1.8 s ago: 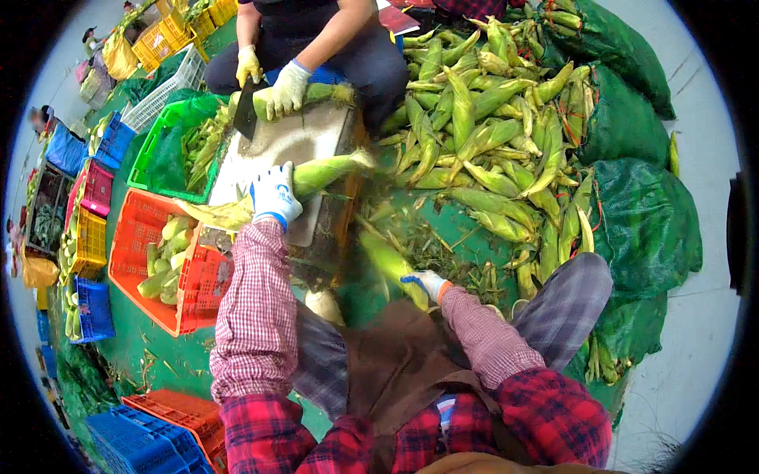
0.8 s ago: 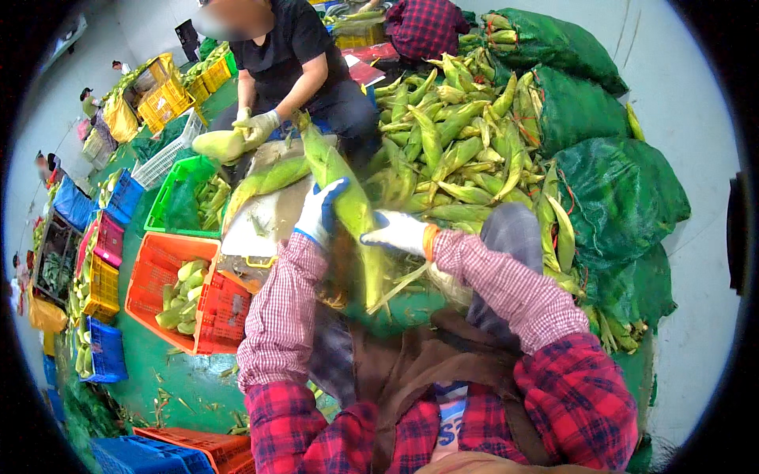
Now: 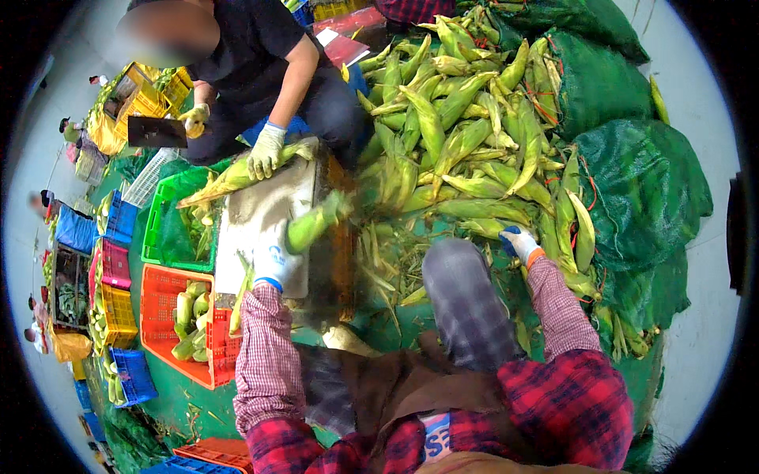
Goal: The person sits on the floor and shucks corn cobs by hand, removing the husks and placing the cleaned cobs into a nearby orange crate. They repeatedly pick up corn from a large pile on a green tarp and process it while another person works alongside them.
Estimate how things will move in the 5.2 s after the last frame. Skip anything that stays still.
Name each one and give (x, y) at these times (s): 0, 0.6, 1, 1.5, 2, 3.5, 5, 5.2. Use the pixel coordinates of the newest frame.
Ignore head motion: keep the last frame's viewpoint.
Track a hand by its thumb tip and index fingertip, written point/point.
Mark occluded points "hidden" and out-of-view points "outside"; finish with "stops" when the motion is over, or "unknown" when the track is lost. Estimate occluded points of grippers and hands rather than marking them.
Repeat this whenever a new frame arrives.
green corn ear: (299, 233) (304, 237) (291, 230) (276, 221) (253, 215) (253, 215) hidden hidden
green corn ear: (480, 210) (480, 210) (478, 213) (464, 234) (436, 216) (286, 208) (265, 152) (265, 152)
green corn ear: hidden hidden hidden hidden hidden (521, 251) (472, 194) (445, 162)
left hand: (300, 254)/(285, 220) (299, 265)/(289, 230) (279, 253)/(277, 216) (266, 243)/(250, 213) (347, 243)/(330, 225) (272, 239)/(256, 202) (357, 229)/(340, 187) (398, 217)/(382, 161)
right hand: (501, 232)/(502, 235) (504, 231)/(517, 207) (504, 232)/(512, 214) (477, 265)/(487, 250) (477, 246)/(472, 228) (484, 276)/(484, 271) (466, 179)/(478, 164) (485, 142)/(481, 130)

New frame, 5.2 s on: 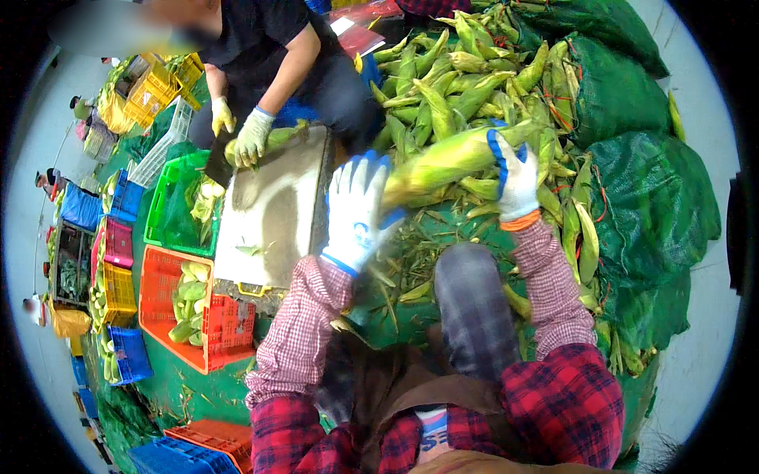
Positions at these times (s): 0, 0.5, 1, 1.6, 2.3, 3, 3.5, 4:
green corn ear: (451, 162) (336, 191) (312, 215) (300, 218) (290, 148) stops
green corn ear: (518, 302) (518, 302) (545, 315) (458, 246) (455, 227) (330, 201) (303, 215) (299, 219)
pale green corn ear: (587, 241) (587, 241) (587, 241) (587, 241) (587, 241) (587, 241) (587, 232) (537, 229)
left hand: (398, 216)/(385, 158) (319, 225)/(308, 180) (294, 249)/(284, 208) (291, 248)/(284, 207) (330, 216)/(326, 177) (306, 229)/(299, 190) (290, 248)/(275, 211) (292, 248)/(279, 213)
right hand: (494, 145)/(491, 132) (488, 213)/(494, 202) (506, 309)/(516, 295) (479, 283)/(497, 264) (490, 258)/(499, 245) (481, 224)/(491, 210) (576, 257)/(602, 246) (537, 259)/(555, 235)

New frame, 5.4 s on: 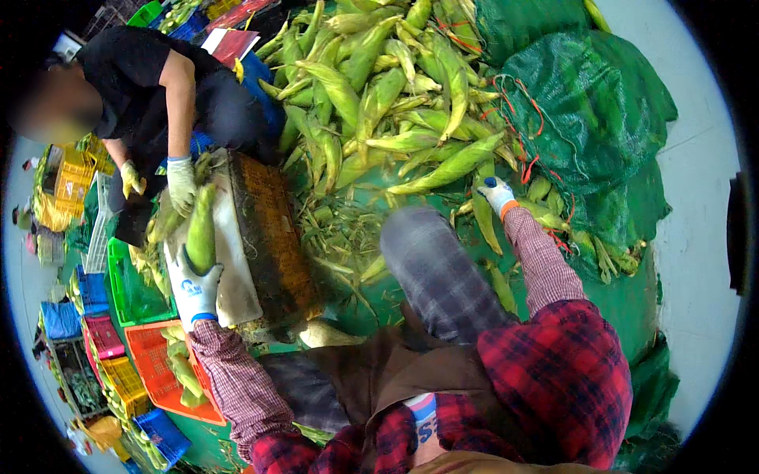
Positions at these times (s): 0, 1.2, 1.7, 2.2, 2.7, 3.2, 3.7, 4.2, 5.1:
pale green corn ear: (200, 233) (227, 247) (180, 239) stops
green corn ear: (457, 166) (420, 174) (320, 189) (241, 224) (227, 247) (225, 251) (230, 249) (230, 253) (183, 258)
green corn ear: (484, 207) (484, 207) (484, 207) (484, 207) (484, 207) (477, 183) hidden hidden (362, 171)
left hand: (216, 265)/(180, 241) (228, 278)/(204, 250) (300, 251)/(243, 197) (239, 265)/(210, 233) (233, 294)/(209, 262) (234, 295)/(203, 258) (234, 291)/(204, 260) (238, 289)/(207, 262) (216, 237)/(177, 226)
right hand: (476, 189)/(486, 180) (437, 149)/(448, 135) (368, 139)/(356, 125) (430, 152)/(426, 151) (495, 217)/(512, 210) (461, 223)/(464, 212) (471, 261)/(488, 241) (439, 238)/(442, 226) (426, 123)/(426, 103)

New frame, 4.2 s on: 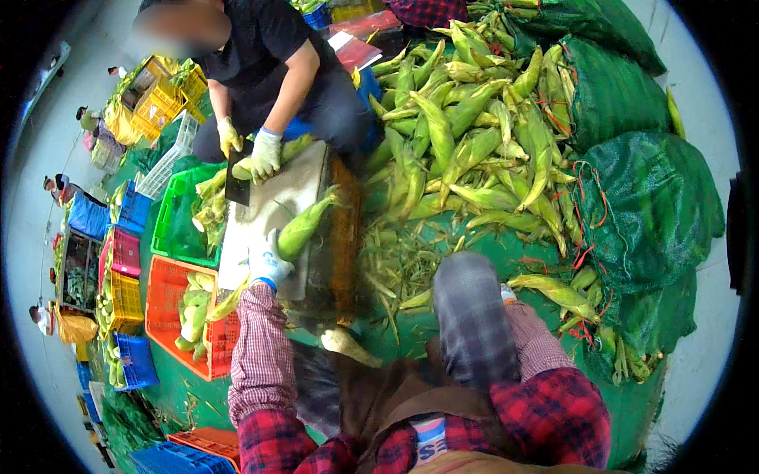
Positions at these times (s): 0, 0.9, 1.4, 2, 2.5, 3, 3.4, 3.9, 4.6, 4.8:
green corn ear: (296, 233) (257, 216) (257, 170) (257, 170) (257, 170) (257, 170) (257, 170) hidden hidden hidden
green corn ear: hidden (459, 206) (364, 199) (293, 231) (291, 232) (286, 224) (270, 212) (262, 198) stops
yellow-green corn ear: (557, 293) (557, 293) (557, 293) (557, 293) (551, 295) (499, 284) (488, 264) (392, 233) (287, 229) (291, 229)
green corn ear: (522, 365) (522, 365) (522, 365) (522, 365) (522, 365) (522, 365) (522, 365) (522, 365) (522, 365) (520, 350)
left hand: (292, 267)/(274, 231) (301, 212)/(271, 186) (351, 246)/(328, 195) (284, 268)/(274, 228) (286, 266)/(277, 226) (276, 244)/(270, 211) (300, 230)/(287, 193) (377, 239)/(387, 201) (279, 261)/(268, 224) (284, 262)/(269, 226)
right hand: (484, 297)/(491, 287) (519, 185)/(523, 169) (438, 191)/(434, 173) (546, 295)/(560, 270) (523, 293)/(527, 284) (498, 316)/(520, 291) (498, 301)/(519, 285) (410, 252)/(405, 205) (523, 366)/(539, 359) (506, 359)/(527, 350)

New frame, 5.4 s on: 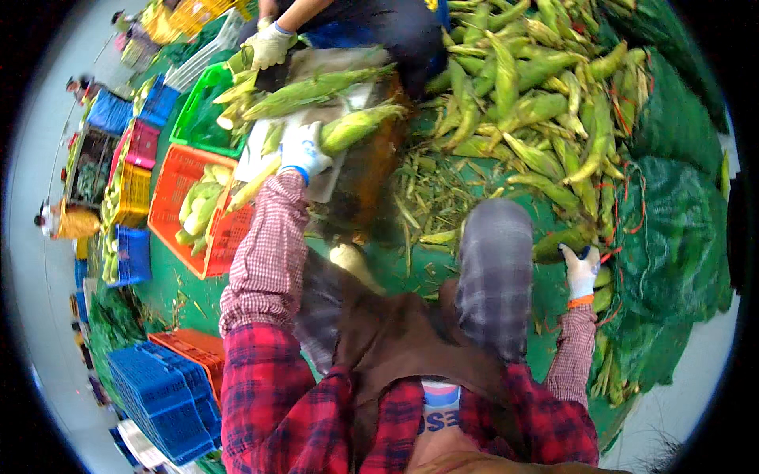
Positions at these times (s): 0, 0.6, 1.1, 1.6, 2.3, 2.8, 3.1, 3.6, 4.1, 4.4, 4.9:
green corn ear: (560, 245) hidden hidden (530, 174) (529, 162) stops
left hand: (326, 159)/(319, 124) (336, 146)/(330, 125) (337, 149)/(329, 127) (334, 151)/(324, 124) (332, 157)/(324, 125) stops
right hand: (561, 251)/(578, 237) (582, 197)/(573, 179) (545, 163)/(566, 171) (526, 161)/(544, 163) (515, 161)/(537, 155) stops

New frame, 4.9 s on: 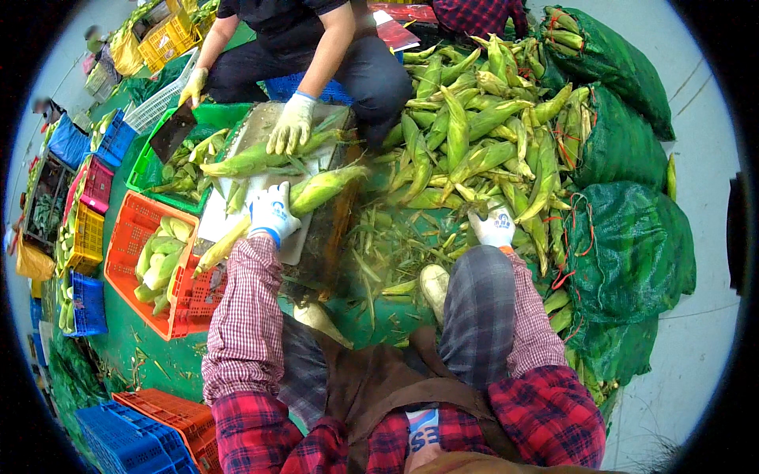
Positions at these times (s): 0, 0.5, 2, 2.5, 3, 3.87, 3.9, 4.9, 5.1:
yellow-green corn ear: (302, 197) (305, 195) (303, 197) (269, 162) (294, 137) hidden hidden hidden hidden
green corn ear: (485, 210) (486, 210) (488, 214) (484, 229) (422, 172) (271, 171) (276, 173) (278, 152) hidden
green corn ear: hidden hidden hidden hidden (583, 320) (547, 320) (550, 323) (527, 339) (517, 305)
left hand: (296, 220)/(286, 185) (296, 219)/(287, 186) (294, 212)/(287, 183) (301, 174)/(285, 139) (391, 194)/(398, 150) (260, 212)/(255, 170) (259, 212)/(254, 171) (256, 174)/(244, 144) (329, 176)/(332, 133)
right hand: (469, 213)/(488, 202) (470, 210)/(487, 203) (470, 214)/(492, 204) (531, 205)/(532, 219) (480, 175)/(465, 165) (525, 327)/(527, 338) (523, 325)/(525, 336) (498, 377)/(496, 376) (501, 361)/(500, 364)

